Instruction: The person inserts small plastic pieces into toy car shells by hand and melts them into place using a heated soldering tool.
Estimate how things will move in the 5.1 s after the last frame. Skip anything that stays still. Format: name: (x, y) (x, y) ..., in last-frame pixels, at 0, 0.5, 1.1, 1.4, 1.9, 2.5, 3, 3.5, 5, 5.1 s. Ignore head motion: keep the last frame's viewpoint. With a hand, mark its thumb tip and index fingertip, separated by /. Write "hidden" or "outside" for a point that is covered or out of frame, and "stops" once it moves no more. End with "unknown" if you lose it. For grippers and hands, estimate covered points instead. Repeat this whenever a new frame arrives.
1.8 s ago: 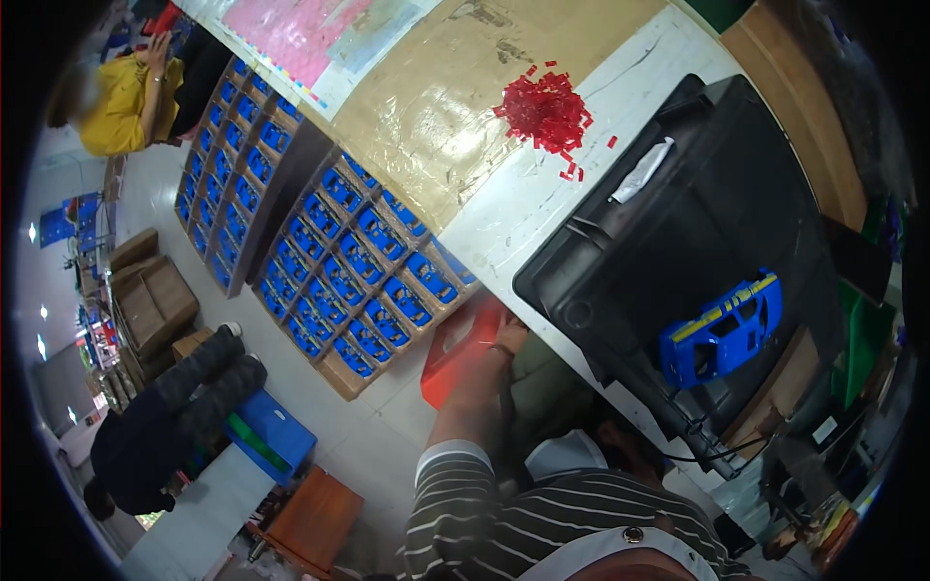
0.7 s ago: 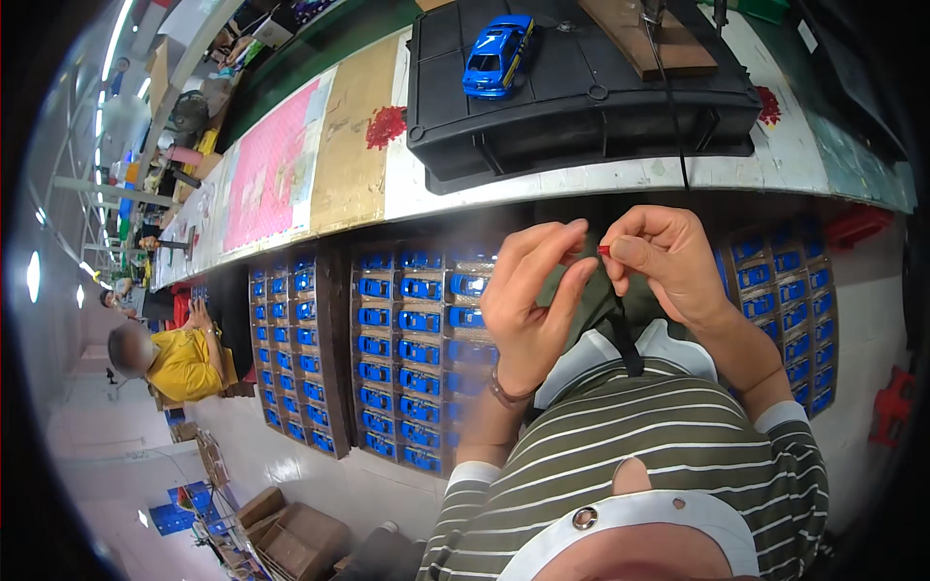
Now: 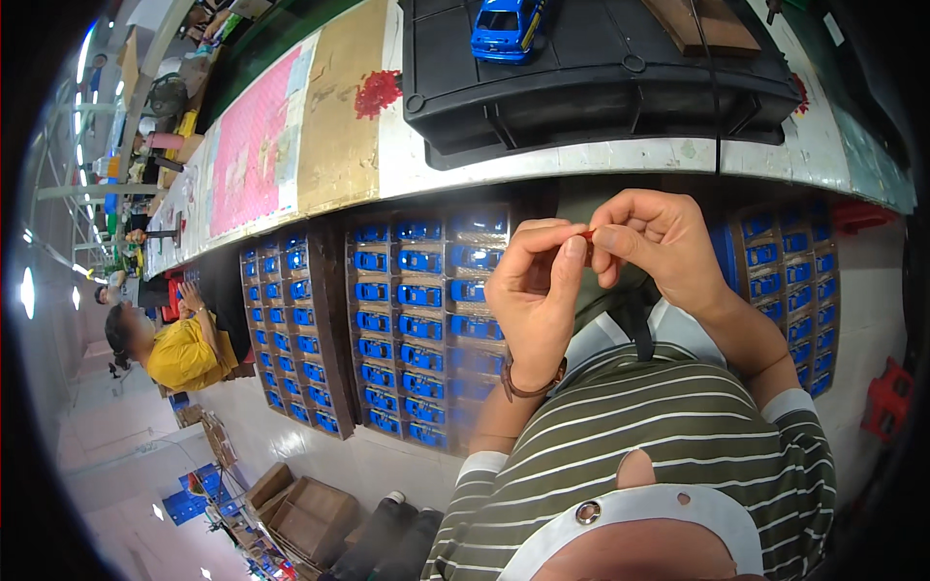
small red plastic piece: (589, 235) (611, 185) (620, 186) (623, 190) (631, 198) (621, 201) (612, 204) hidden (621, 204) (621, 204)
left hand: (577, 243)/(576, 231) (598, 194)/(604, 187) (615, 197)/(611, 183) (617, 200)/(613, 183) (627, 204)/(624, 193) (613, 202)/(620, 213) (607, 207)/(608, 218) (605, 204)/(610, 217) (607, 204)/(620, 218) (607, 205)/(620, 219)
right hand: (603, 234)/(586, 235) (627, 177)/(613, 190) (637, 184)/(627, 190) (634, 190)/(627, 193) (644, 193)/(639, 201) (629, 195)/(624, 209) (618, 193)/(611, 205) (615, 195)/(609, 210) (626, 192)/(621, 207) (626, 193)/(621, 208)

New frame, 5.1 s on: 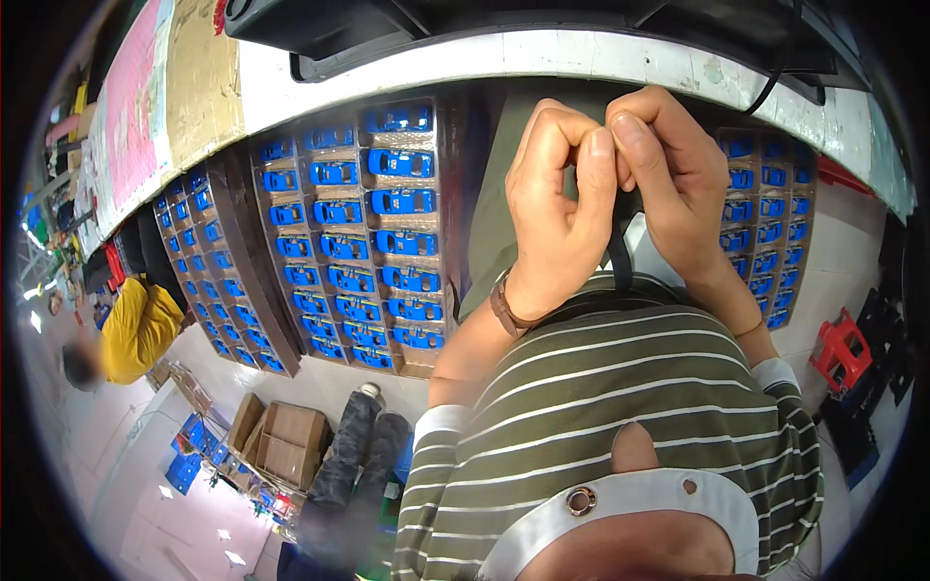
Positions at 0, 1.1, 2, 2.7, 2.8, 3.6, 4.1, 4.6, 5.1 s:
blue toy car shell: outside outside outside outside outside hidden (798, 163) (848, 187) (855, 210)
small red plastic piece: (609, 135) (604, 135) (602, 136) (609, 122) (622, 118) (762, 81) (819, 341) (870, 267) hidden
left hand: (585, 132)/(602, 152) (584, 132)/(601, 150) (591, 135)/(590, 152) (593, 126)/(594, 138) (604, 125)/(598, 136) unknown
right hand: (623, 122)/(608, 139) (616, 141)/(603, 118) (613, 144)/(607, 145) (610, 131)/(613, 107) (625, 129)/(630, 105) (770, 111)/(800, 83) (818, 339)/(856, 351) (864, 283)/(897, 285) (860, 269)/(895, 268)

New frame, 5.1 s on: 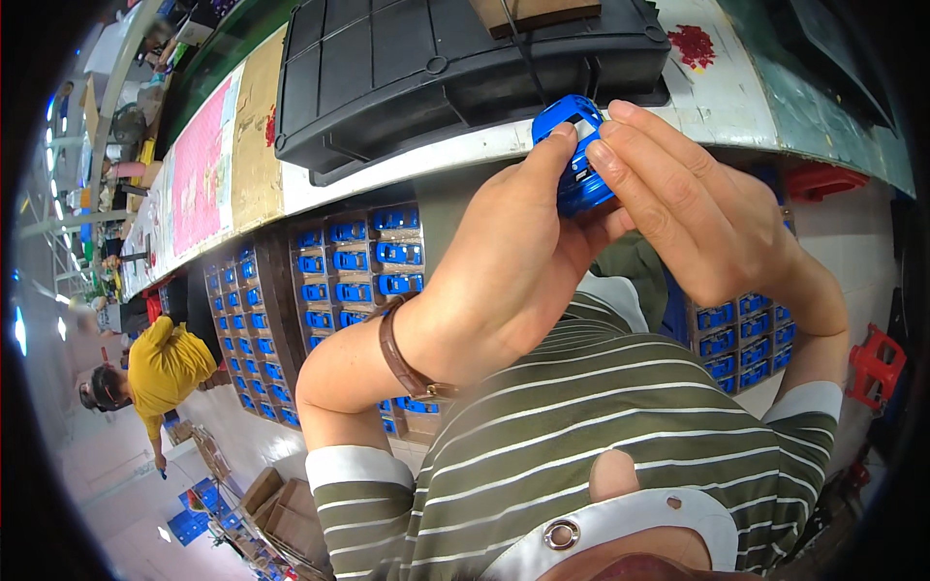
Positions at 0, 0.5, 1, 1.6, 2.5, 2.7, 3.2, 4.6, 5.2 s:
blue toy car shell: (575, 153) (589, 149) (603, 127) (631, 140) (613, 156) (601, 158) (565, 215) (610, 210) (626, 137)
small red plastic piece: hidden hidden hidden (624, 137) (615, 157) (598, 158) (580, 199) hidden hidden
left hand: (565, 127)/(611, 144) (559, 116)/(613, 144) (576, 95)/(632, 134) (585, 102)/(634, 167) (604, 194)/(604, 149) (595, 193)/(583, 138) (564, 224)/(567, 189) (566, 188)/(562, 159) (563, 75)/(567, 61)
right hand: (640, 193)/(610, 154) (633, 177)/(616, 151) (650, 151)/(641, 115) (638, 142)/(616, 67) (631, 127)/(611, 85) (617, 129)/(600, 91) (580, 236)/(581, 170) (634, 166)/(622, 132) (646, 218)/(690, 137)

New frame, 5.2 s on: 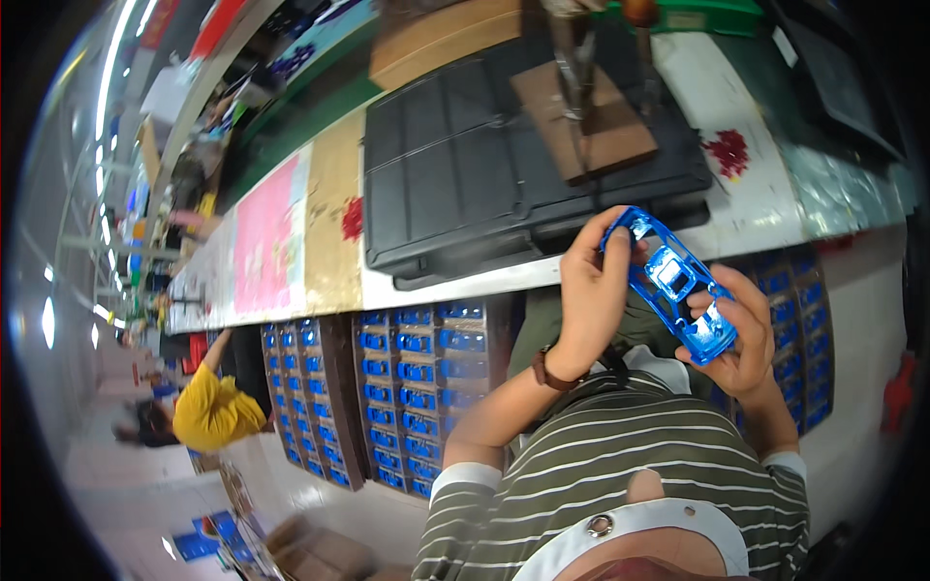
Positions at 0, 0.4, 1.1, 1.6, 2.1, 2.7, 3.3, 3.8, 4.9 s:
blue toy car shell: (670, 283) (714, 275) (715, 181) (714, 182) (703, 164) (695, 149) (699, 142) stops
left hand: (624, 230)/(626, 210) (641, 229)/(675, 224) (621, 182)/(668, 192) (630, 179)/(654, 199) (619, 173)/(629, 202) (606, 167)/(636, 176) (616, 160)/(632, 181) stops
right hand: (680, 354)/(717, 297) (711, 330)/(746, 245) (725, 257)/(749, 118) (714, 243)/(752, 124) (716, 243)/(745, 108) (717, 233)/(746, 94) (729, 172)/(772, 91) (744, 206)/(775, 92) (756, 264)/(769, 89)

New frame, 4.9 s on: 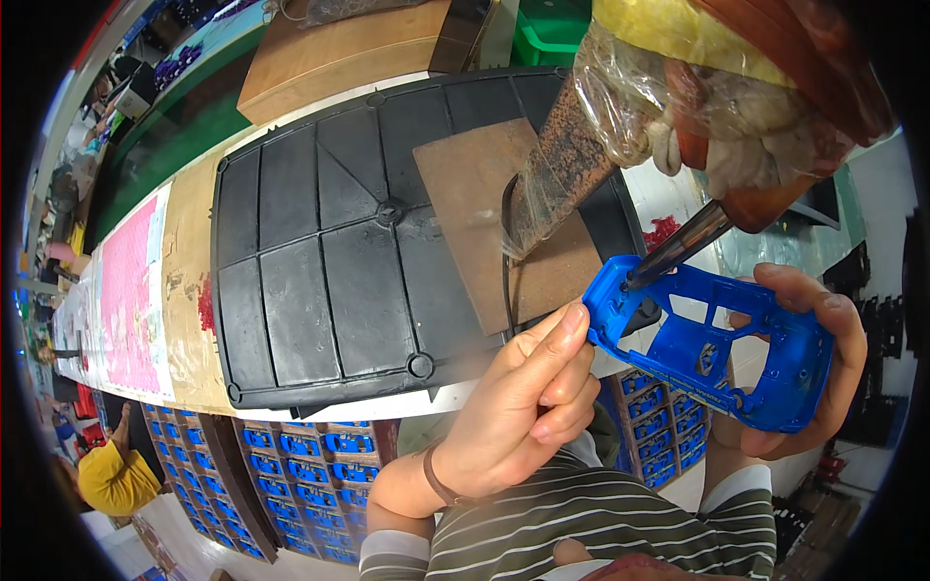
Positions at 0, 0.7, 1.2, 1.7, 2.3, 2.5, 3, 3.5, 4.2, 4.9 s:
blue toy car shell: (709, 340) (694, 334) (695, 343) (651, 422) (540, 451) (527, 455) (511, 445) (523, 435) (527, 441) (522, 473)
small red plastic piece: hidden hidden hidden hidden (555, 405) (557, 419) (536, 419) (546, 404) (558, 420) (524, 485)
small red plastic piece: hidden hidden hidden hidden hidden hidden hidden (205, 320) (203, 407) (460, 505)
left hand: (565, 304)/(587, 347) (555, 302)/(573, 345) (583, 319)/(625, 343) (563, 381)/(576, 320) (291, 440)/(279, 429) (201, 354)/(193, 346) (208, 317)/(206, 318) (187, 320)/(190, 320) (197, 415)/(199, 392) (443, 501)/(445, 488)
right hand: (738, 511)/(825, 302) (743, 450)/(797, 264) (713, 440)/(788, 284) (705, 535)/(751, 376) (583, 481)/(539, 411) (561, 494)/(516, 412) (548, 482)/(515, 393) (562, 470)/(527, 386) (566, 484)/(530, 387) (560, 502)/(527, 408)

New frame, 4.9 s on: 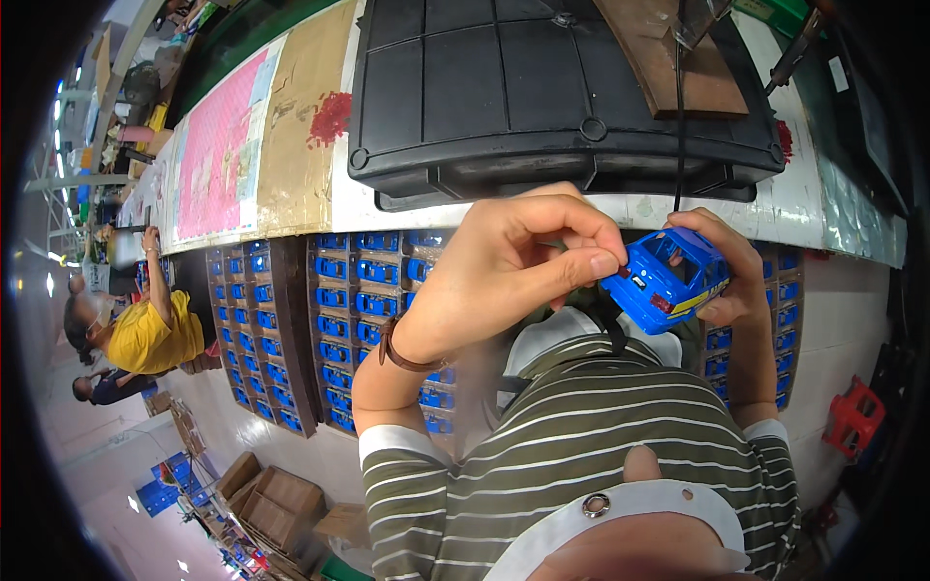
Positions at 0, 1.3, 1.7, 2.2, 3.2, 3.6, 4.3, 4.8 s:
blue toy car shell: (667, 279) (481, 83) (481, 83) (481, 83) (531, 187) (579, 241) (650, 280) (749, 283)
small red plastic piece: (661, 304) hidden hidden hidden (525, 233) (575, 283) (674, 288) (762, 210)
small red plastic piece: (623, 272) (497, 246) (535, 257) (554, 264) (444, 206) (504, 256) (615, 284) hidden
left hand: (608, 260)/(608, 250) (472, 238)/(491, 234) (516, 243)/(531, 246) (536, 248)/(548, 253) (432, 202)/(431, 193) (494, 250)/(490, 235) (611, 287)/(608, 271) (723, 281)/(730, 203)
right hand: (698, 326)/(673, 217) (528, 208)/(507, 150) (539, 262)/(543, 238) (557, 275)/(570, 254) (563, 232)/(514, 121) (618, 303)/(563, 172) (700, 333)/(623, 221) (804, 289)/(718, 233)

